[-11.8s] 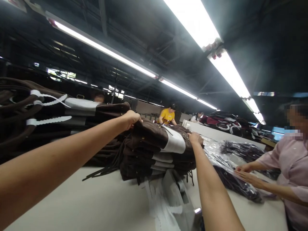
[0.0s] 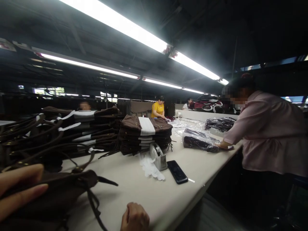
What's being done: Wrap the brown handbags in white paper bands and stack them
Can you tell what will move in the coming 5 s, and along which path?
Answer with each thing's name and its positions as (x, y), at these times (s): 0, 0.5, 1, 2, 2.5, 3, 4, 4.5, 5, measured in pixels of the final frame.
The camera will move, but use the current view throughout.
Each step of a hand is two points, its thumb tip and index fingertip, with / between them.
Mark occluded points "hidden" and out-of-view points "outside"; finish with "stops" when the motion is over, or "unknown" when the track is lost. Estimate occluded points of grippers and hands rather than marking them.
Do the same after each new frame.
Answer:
brown handbag with gold buckles: hidden outside outside (71, 230) outside outside outside outside outside
right hand: (127, 206)/(128, 209) (134, 214)/(135, 203) outside (125, 186)/(134, 179) (118, 206)/(126, 186) (115, 216)/(118, 208) unknown

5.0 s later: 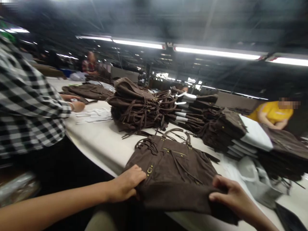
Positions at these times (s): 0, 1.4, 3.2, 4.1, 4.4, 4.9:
brown handbag with gold buckles: (173, 175) (171, 160) (169, 164) (168, 157) (171, 159) (167, 164)
left hand: (138, 199)/(141, 188) (161, 171)/(163, 165) (157, 176)/(156, 167) (160, 138)/(158, 136) (158, 141)/(158, 139) (157, 151)/(156, 147)

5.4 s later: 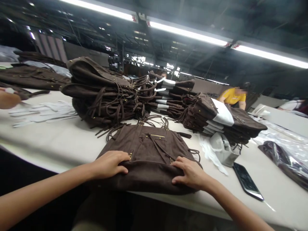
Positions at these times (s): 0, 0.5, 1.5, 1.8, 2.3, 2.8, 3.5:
brown handbag with gold buckles: (147, 156) (148, 148) (146, 152) (147, 150) (153, 150) (154, 156) (152, 159)
left hand: (126, 168)/(129, 165) (130, 154)/(132, 157) (109, 179)/(121, 167) (105, 171)/(119, 163) (107, 161)/(121, 159) (122, 185)/(144, 161) (126, 183)/(140, 170)
right hand: (172, 181)/(171, 167) (177, 162)/(170, 160) (186, 181)/(182, 164) (180, 180)/(179, 161) (200, 177)/(186, 167) (195, 190)/(184, 179) (154, 175)/(149, 159)

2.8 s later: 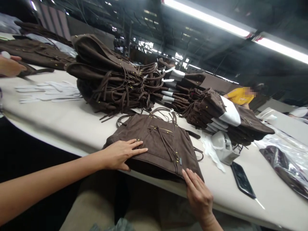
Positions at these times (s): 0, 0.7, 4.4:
left hand: (124, 170)/(147, 150) (127, 169)/(142, 158) (134, 140)/(135, 129)
right hand: (193, 182)/(184, 172) (155, 164)/(151, 149) (202, 183)/(202, 170)

